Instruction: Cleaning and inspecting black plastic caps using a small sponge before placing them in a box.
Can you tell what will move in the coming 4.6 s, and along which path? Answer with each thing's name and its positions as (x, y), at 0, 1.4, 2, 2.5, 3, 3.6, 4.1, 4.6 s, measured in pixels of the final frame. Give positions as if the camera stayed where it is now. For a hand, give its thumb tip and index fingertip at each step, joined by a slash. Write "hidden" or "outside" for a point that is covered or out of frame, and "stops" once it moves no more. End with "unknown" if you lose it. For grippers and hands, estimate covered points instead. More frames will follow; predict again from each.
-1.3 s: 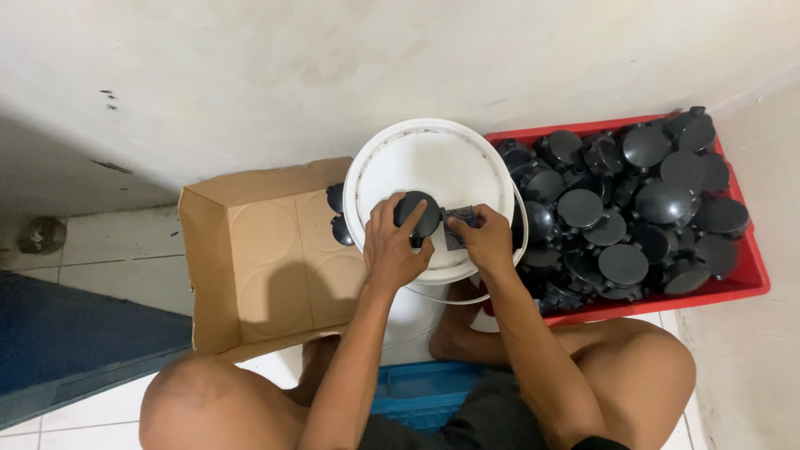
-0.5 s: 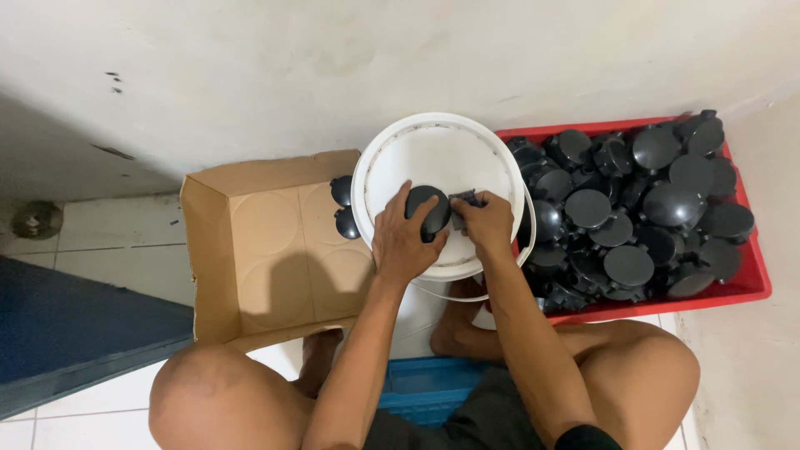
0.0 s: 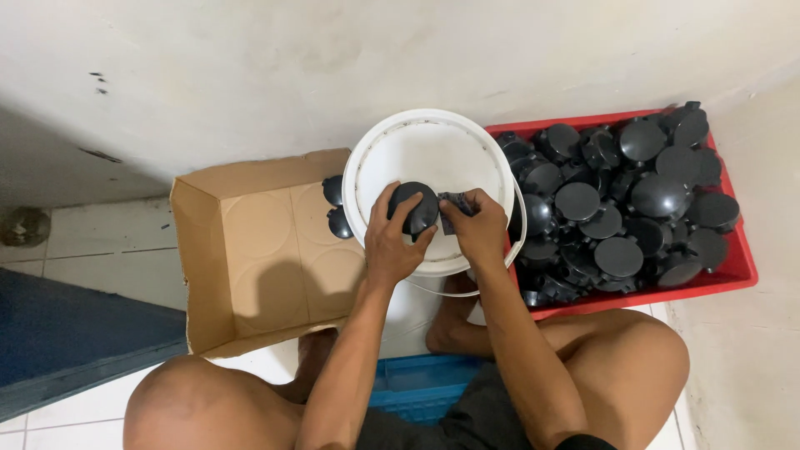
round black plastic cap: (412, 207) (432, 226) (433, 226) (432, 228) (434, 233) (432, 230) (433, 224) (430, 223)
small gray sponge: (455, 210) (456, 219) (456, 222) (451, 237) (453, 227) (446, 241) (453, 222) (448, 222)
left hand: (433, 226)/(421, 194) (421, 226)/(437, 206) (430, 219)/(443, 206) (418, 216)/(433, 205) (422, 213)/(434, 204) (415, 215)/(425, 205) (416, 211)/(425, 201) (414, 209)/(422, 199)
right hand: (442, 204)/(454, 206) (466, 231)/(454, 209) (462, 236)/(455, 210) (451, 241)/(444, 226) (462, 238)/(453, 214) (450, 247)/(442, 232) (460, 237)/(459, 211) (453, 240)/(454, 213)

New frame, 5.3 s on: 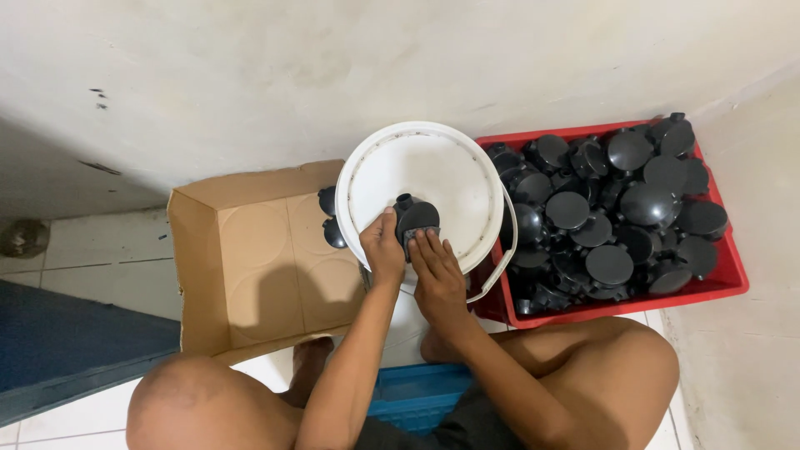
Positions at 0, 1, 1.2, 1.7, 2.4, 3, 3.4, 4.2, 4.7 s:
round black plastic cap: (418, 222) (419, 226) (419, 225) (417, 225) (421, 227) (420, 223) (416, 222) (423, 214) (434, 223)
small gray sponge: (421, 243) (416, 238) (434, 234) (430, 234) (436, 221) (421, 221) (433, 220) (443, 238) (459, 236)
left hand: (388, 211)/(403, 234) (397, 204)/(409, 223) (396, 202)/(411, 219) (396, 197)/(408, 217) (400, 201)/(413, 222) (396, 200)/(408, 217) (397, 196)/(411, 213) (433, 233)/(416, 195) (434, 233)/(431, 203)
right hand: (421, 259)/(408, 241) (415, 259)/(401, 243) (438, 244)/(425, 224) (430, 250)/(418, 232) (430, 237)/(419, 216) (400, 257)/(404, 219) (416, 247)/(421, 216) (447, 244)/(439, 228) (450, 231)/(461, 216)

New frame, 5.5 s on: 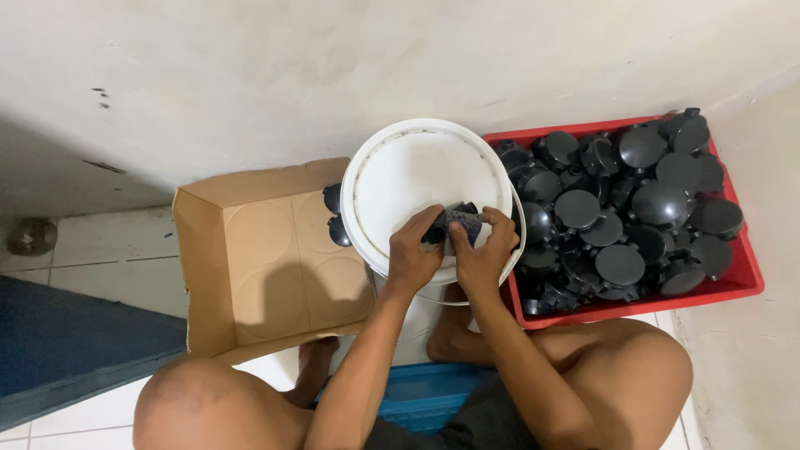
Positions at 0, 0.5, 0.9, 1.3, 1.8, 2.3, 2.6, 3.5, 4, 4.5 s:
small gray sponge: (462, 230) (470, 226) (475, 215) (477, 229) (489, 226) (494, 238) (506, 231) (464, 243) (486, 247) (473, 233)
left hand: (443, 234)/(442, 206) (444, 237)/(443, 207) (447, 235)/(444, 207) (444, 236)/(438, 207) (448, 236)/(446, 207) (445, 238)/(459, 218) (438, 232)/(445, 206) (439, 226)/(440, 210) (445, 231)/(444, 213) (451, 233)/(447, 214)
right hand: (452, 224)/(480, 223) (461, 217)/(478, 210) (468, 207)/(482, 213) (474, 219)/(483, 215) (479, 217)/(479, 214) (482, 238)/(478, 237) (502, 221)/(496, 224) (467, 242)/(460, 226) (485, 239)/(484, 244) (461, 225)/(478, 232)

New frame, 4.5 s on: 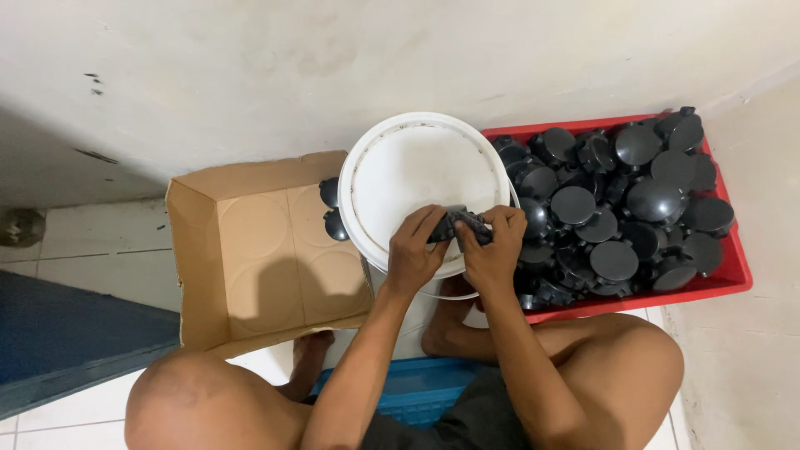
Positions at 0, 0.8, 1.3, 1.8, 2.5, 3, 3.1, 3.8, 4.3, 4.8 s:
small gray sponge: (472, 228) (473, 228) (474, 230) (468, 233) (470, 223) (471, 226) (474, 221) (455, 240) (455, 250) (462, 245)
right hand: (461, 220)/(478, 227) (461, 225)/(480, 237) (466, 222)/(479, 229) (455, 230)/(470, 238) (457, 224)/(475, 231) (465, 223)/(484, 222) (464, 214)/(482, 218) (463, 240)/(459, 230) (457, 245)/(450, 239) (472, 250)/(455, 245)

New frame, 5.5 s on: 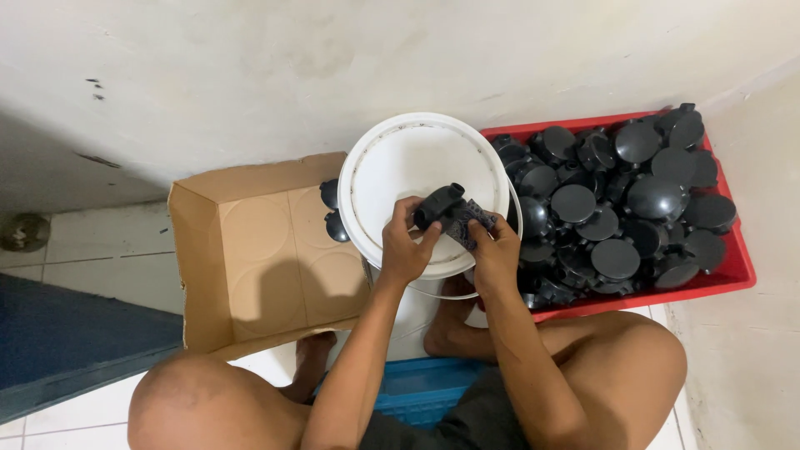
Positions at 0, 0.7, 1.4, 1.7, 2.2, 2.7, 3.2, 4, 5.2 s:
round black plastic cap: (438, 206) (439, 219) (434, 218) (438, 217) (436, 212) (428, 211) (423, 210) (445, 205) (290, 233)
small gray sponge: (468, 222) (473, 211) (436, 202) (448, 228) (455, 203) (442, 209) (453, 224) hidden (459, 224)
left hand: (436, 225)/(422, 203) (450, 236)/(430, 189) (442, 241)/(414, 184) (443, 237)/(424, 186) (434, 215)/(422, 180) (413, 211)/(415, 178) (413, 212)/(410, 181) (439, 237)/(410, 190) (275, 249)/(262, 216)
right hand: (471, 221)/(472, 214) (477, 211)/(467, 197) (437, 223)/(418, 205) (461, 249)/(439, 238) (463, 215)/(460, 188) (453, 217)/(448, 191) (460, 239)/(448, 216) (468, 221)/(474, 200) (312, 250)/(316, 226)

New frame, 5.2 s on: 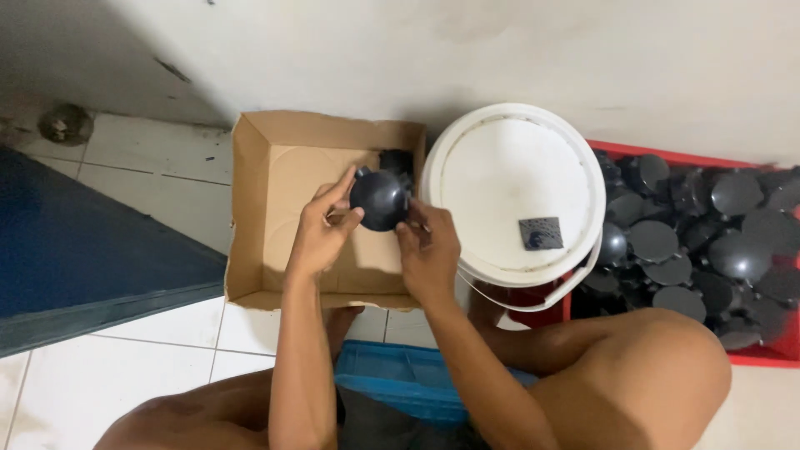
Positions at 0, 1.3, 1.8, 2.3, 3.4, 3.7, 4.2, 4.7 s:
round black plastic cap: (379, 200) (389, 226) (393, 224) (391, 220) (422, 241) (422, 241) hidden hidden
round black plastic cap: hidden hidden hidden hidden hidden (634, 306) (626, 287) (660, 285)
left hand: (356, 212)/(351, 174) (377, 216)/(371, 214) (386, 225)/(374, 219) (375, 224)/(369, 216) (647, 284)/(644, 271) (630, 293)/(604, 277) (645, 297)/(611, 277) (653, 307)/(643, 272)
right hand: (403, 224)/(414, 200) (380, 236)/(399, 231) (383, 245)/(397, 232) (389, 223)/(397, 212) (646, 303)/(678, 266) (646, 298)/(662, 283) (630, 280)/(639, 275) (680, 304)/(685, 295)

